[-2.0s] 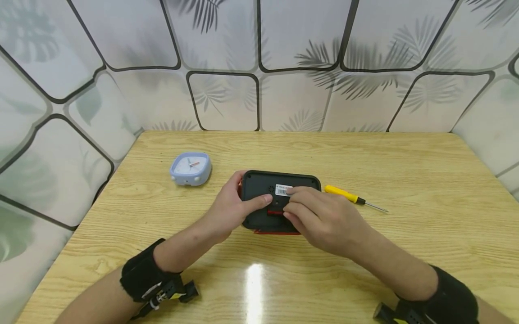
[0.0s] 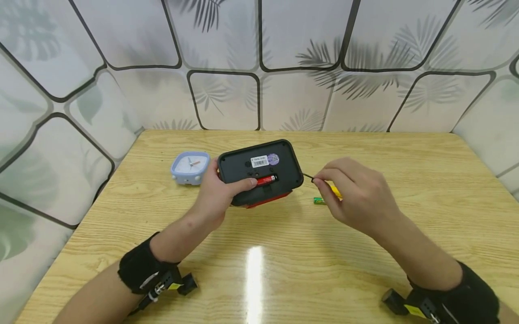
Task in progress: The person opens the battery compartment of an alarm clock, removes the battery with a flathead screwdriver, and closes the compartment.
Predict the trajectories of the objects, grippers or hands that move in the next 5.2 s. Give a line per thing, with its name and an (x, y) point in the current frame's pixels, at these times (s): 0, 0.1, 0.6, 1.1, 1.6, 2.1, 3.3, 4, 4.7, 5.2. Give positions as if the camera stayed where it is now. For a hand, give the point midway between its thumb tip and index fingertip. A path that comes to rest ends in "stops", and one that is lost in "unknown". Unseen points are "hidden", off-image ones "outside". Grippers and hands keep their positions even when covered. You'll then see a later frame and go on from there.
black and red alarm clock: (260, 173) (259, 172) (260, 173) (261, 174) (263, 176) (264, 177) (268, 182) (268, 182) (268, 182) (272, 185)
black battery cover: (312, 178) (309, 186) (296, 220) (302, 232) (304, 231) stops
yellow-handled flathead screwdriver: (337, 191) (337, 191) (337, 191) (337, 191) (337, 191) hidden (342, 194) (340, 173) (343, 159) (352, 158)
red battery: (265, 180) (264, 179) (264, 181) (265, 183) (266, 185) (268, 186) (271, 191) (272, 191) (271, 191) (275, 195)
left hand: (244, 170) (243, 169) (244, 172) (243, 172) (246, 174) (247, 175) (251, 179) (251, 179) stops
right hand: (316, 180) (312, 187) (303, 219) (310, 231) (314, 234) (322, 217) (339, 195) (342, 177) (340, 157) (350, 155)

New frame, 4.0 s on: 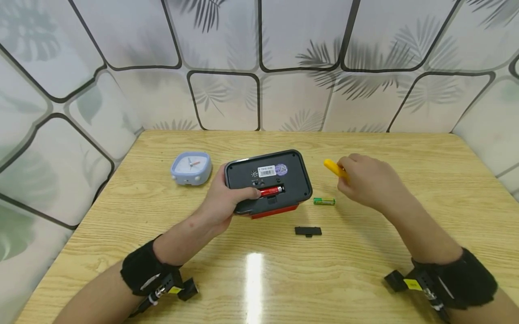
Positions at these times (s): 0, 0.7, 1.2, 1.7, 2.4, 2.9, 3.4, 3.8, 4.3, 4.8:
black and red alarm clock: (268, 183) (268, 183) (273, 185) (276, 190) (275, 189) (279, 194) (279, 196) (276, 189) stops
yellow-handled flathead screwdriver: (341, 173) (343, 159) (351, 158) (351, 173) (332, 192) (325, 195) (320, 197) (329, 192) (334, 181) (327, 188)
red battery: (272, 191) (271, 191) (275, 195) (277, 199) (277, 198) (280, 204) (281, 206) (278, 199) (276, 195) (276, 196)
left hand: (251, 179) (251, 179) (255, 179) (259, 180) (259, 180) (262, 184) (263, 186) (260, 181) (257, 178) (256, 178)
right hand: (342, 177) (340, 157) (350, 156) (350, 173) (332, 194) (325, 197) (319, 199) (328, 191) (332, 180) (327, 185)

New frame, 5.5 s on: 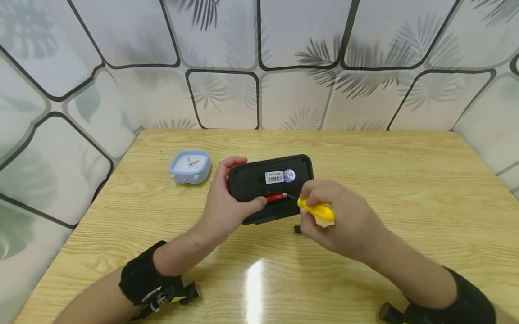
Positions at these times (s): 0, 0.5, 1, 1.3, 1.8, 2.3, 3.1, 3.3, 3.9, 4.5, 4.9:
yellow-handled flathead screwdriver: (312, 209) (335, 178) (337, 178) (327, 188) (327, 187) (330, 182) (320, 192) (324, 185) (330, 180) (321, 191) (327, 183)
right hand: (309, 203) (333, 174) (338, 173) (327, 185) (326, 186) (328, 180) (321, 191) (324, 183) (330, 178) (320, 189) (327, 180)

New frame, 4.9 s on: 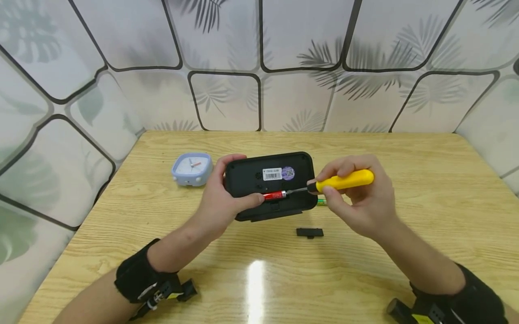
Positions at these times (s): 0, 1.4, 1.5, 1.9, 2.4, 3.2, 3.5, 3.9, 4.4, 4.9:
black and red alarm clock: (271, 186) (270, 181) (270, 182) (271, 182) (271, 187) (273, 188) (273, 188) (271, 187) (277, 195) (277, 195)
yellow-handled flathead screwdriver: (331, 184) (334, 173) (334, 173) (337, 181) (327, 196) (336, 181) (334, 183) (323, 204) (328, 189) (330, 182)
red battery: (274, 195) (273, 191) (273, 192) (274, 192) (275, 196) (275, 198) (276, 198) (274, 196) (280, 205) (279, 205)
right hand: (330, 181) (339, 167) (340, 167) (337, 179) (325, 197) (337, 179) (336, 182) (321, 206) (326, 189) (328, 180)

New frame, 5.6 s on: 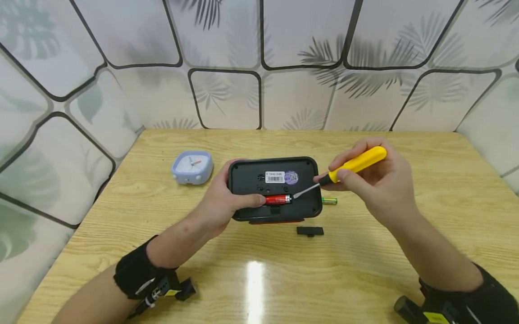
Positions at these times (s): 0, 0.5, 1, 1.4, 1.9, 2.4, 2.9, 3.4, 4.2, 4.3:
yellow-handled flathead screwdriver: (341, 173) (351, 162) (363, 151) (354, 155) (351, 157) (346, 164) (344, 174) (349, 185) (363, 204) (362, 205)
right hand: (342, 168) (352, 145) (362, 136) (348, 145) (345, 147) (340, 153) (335, 164) (339, 180) (349, 198) (349, 199)

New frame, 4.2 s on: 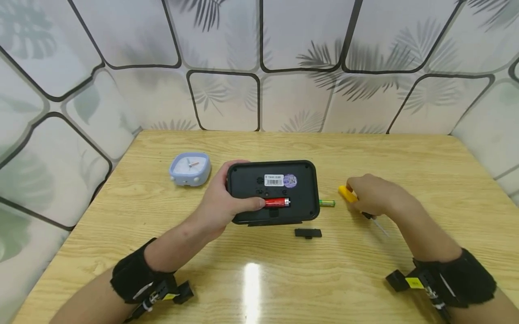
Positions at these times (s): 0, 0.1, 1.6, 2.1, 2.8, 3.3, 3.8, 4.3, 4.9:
red battery: (277, 202) (277, 202) (278, 204) (278, 205) (281, 209) (281, 208) (281, 209) (283, 209) (286, 208)
right hand: (347, 200) (347, 201) (342, 171) (312, 193) (293, 211) (292, 211) (290, 211) (294, 209) (299, 208)

